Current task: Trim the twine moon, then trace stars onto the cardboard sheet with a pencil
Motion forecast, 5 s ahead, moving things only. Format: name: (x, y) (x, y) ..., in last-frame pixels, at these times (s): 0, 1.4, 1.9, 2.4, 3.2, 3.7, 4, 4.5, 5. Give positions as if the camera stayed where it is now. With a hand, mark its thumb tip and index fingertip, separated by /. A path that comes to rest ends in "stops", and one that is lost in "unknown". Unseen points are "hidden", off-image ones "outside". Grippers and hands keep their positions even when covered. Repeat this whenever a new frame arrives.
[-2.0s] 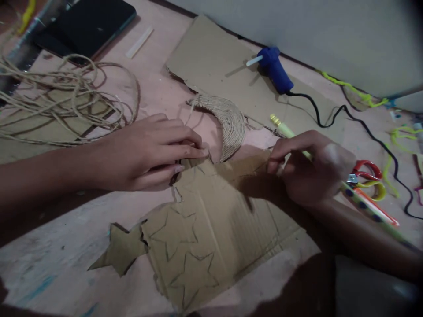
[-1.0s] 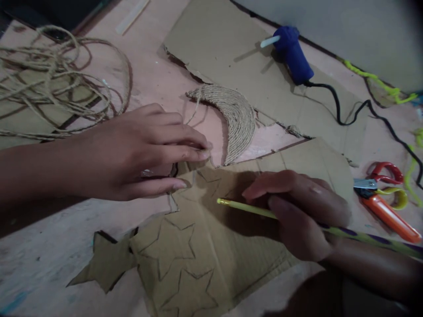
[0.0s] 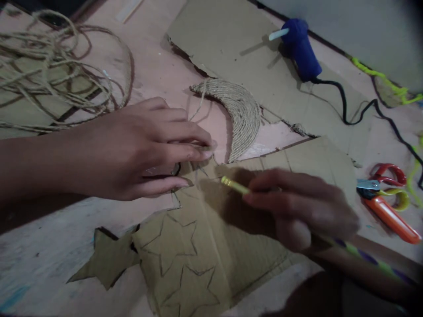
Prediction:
yellow-green pencil with purple dots: (319, 233) (336, 195) (343, 135) (318, 208) (312, 207) (314, 203) (316, 199) (315, 200) (313, 202)
right hand: (259, 200)/(246, 212) (339, 162)/(306, 190) (320, 127)/(339, 92) (270, 191)/(243, 194) (259, 189)/(239, 203) (262, 186)/(241, 201) (260, 180)/(244, 195) (263, 184)/(243, 196) (265, 186)/(241, 201)

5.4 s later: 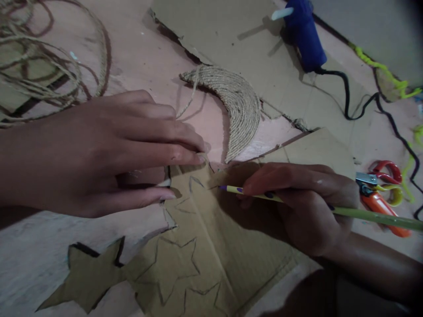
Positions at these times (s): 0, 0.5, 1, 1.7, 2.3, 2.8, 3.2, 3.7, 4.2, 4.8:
yellow-green pencil with purple dots: (321, 208) (319, 208) (319, 210) (317, 220) (317, 221) (322, 216) (340, 234) (334, 195) (316, 212) (310, 214)
left hand: (170, 182)/(203, 164) (175, 183)/(204, 164) (168, 193)/(215, 160) (169, 194)/(213, 160) (165, 194)/(208, 161) (168, 192)/(207, 164) (173, 184)/(209, 153) (180, 175)/(208, 157) (182, 177)/(206, 160) (177, 173)/(200, 156)
right hand: (265, 185)/(244, 204) (266, 186)/(244, 203) (262, 188)/(241, 205) (259, 202)/(241, 224) (263, 203)/(242, 224) (262, 199)/(247, 222) (293, 208)/(273, 230) (247, 195)/(235, 217) (242, 195)/(229, 225) (238, 201)/(231, 230)

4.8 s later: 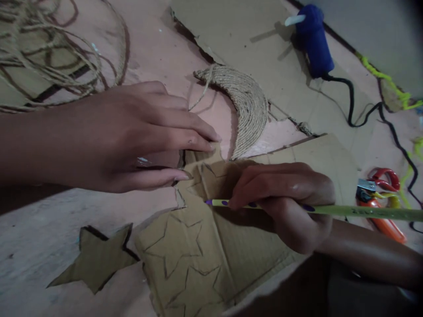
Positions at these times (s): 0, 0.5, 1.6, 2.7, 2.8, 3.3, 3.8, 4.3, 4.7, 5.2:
yellow-green pencil with purple dots: (313, 210) (311, 216) (309, 214) (318, 240) (316, 240) (313, 240) (313, 240) (313, 236) (313, 227) (313, 223)
left hand: (186, 166)/(207, 151) (185, 177)/(208, 151) (182, 175)/(208, 152) (187, 175)/(208, 152) (185, 177)/(208, 152) (181, 173)/(210, 149) (182, 175)/(212, 151) (182, 173)/(212, 150) (185, 169)/(212, 152) (182, 170)/(213, 154)
right hand: (243, 196)/(236, 222) (242, 203)/(233, 229) (244, 201)/(233, 224) (255, 219)/(236, 241) (253, 222)/(234, 243) (251, 221)/(236, 241) (253, 217)/(236, 237) (256, 214)/(240, 235) (257, 207)/(241, 228) (258, 204)/(241, 225)

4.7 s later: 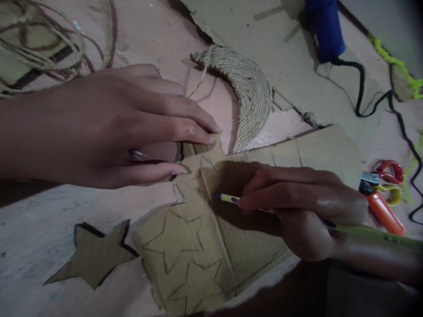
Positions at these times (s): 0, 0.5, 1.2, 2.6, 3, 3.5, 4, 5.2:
yellow-green pencil with purple dots: (320, 222) (319, 218) (339, 204) (340, 195) (338, 193) (338, 184) (338, 186) (396, 146)
left hand: (184, 163)/(211, 144) (180, 163)/(213, 146) (184, 167)/(209, 144) (179, 161)/(210, 143) (179, 162)/(211, 143) (180, 164)/(214, 143) (176, 160)/(214, 143) (175, 151)/(215, 143)
right hand: (260, 201)/(242, 223) (260, 198)/(243, 220) (264, 185)/(247, 209) (265, 186)/(263, 210) (267, 186)/(264, 205) (265, 178)/(256, 196) (265, 176)/(263, 197) (305, 142)/(312, 124)

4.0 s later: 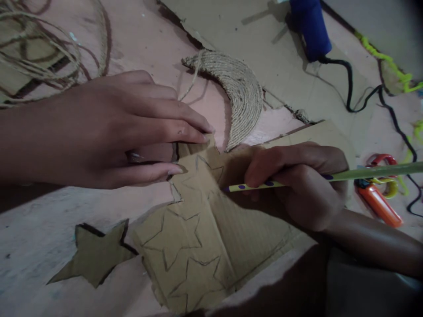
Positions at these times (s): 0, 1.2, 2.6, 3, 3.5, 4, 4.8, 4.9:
yellow-green pencil with purple dots: (324, 178) (371, 137) (340, 201) (335, 209) (322, 204) (315, 204) (323, 219) (322, 207)
left hand: (172, 160)/(208, 143) (170, 152)/(208, 143) (194, 176)/(212, 140) (194, 174)/(209, 142) (193, 168)/(210, 138) stops
right hand: (257, 172)/(255, 192) (291, 138)/(296, 120) (247, 172)/(232, 196) (247, 179)/(233, 205) (249, 174)/(229, 199) (249, 174)/(229, 199) (260, 191)/(236, 213) (260, 185)/(235, 207)

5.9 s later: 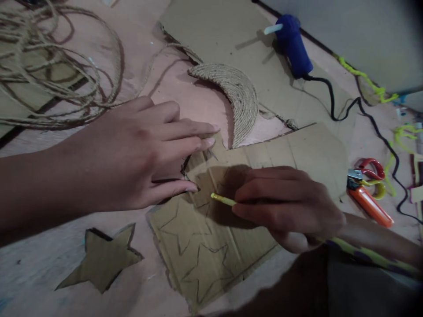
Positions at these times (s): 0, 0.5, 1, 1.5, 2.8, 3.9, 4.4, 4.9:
yellow-green pencil with purple dots: (316, 236) (311, 231) (311, 230) (317, 212) (318, 201) (322, 192) (317, 194) (324, 186)
left hand: (194, 179)/(214, 146) (198, 180)/(214, 147) (195, 181)/(216, 148) (193, 176)/(206, 151) (193, 177)/(209, 149) (188, 172)/(209, 145) (189, 176)/(211, 146) (187, 170)/(206, 148)
right hand: (263, 229)/(238, 218) (268, 232)/(239, 222) (262, 229)/(237, 227) (272, 202)/(245, 218) (264, 181)/(247, 204) (259, 177)/(257, 200) (269, 177)/(261, 204) (263, 176)/(269, 199)

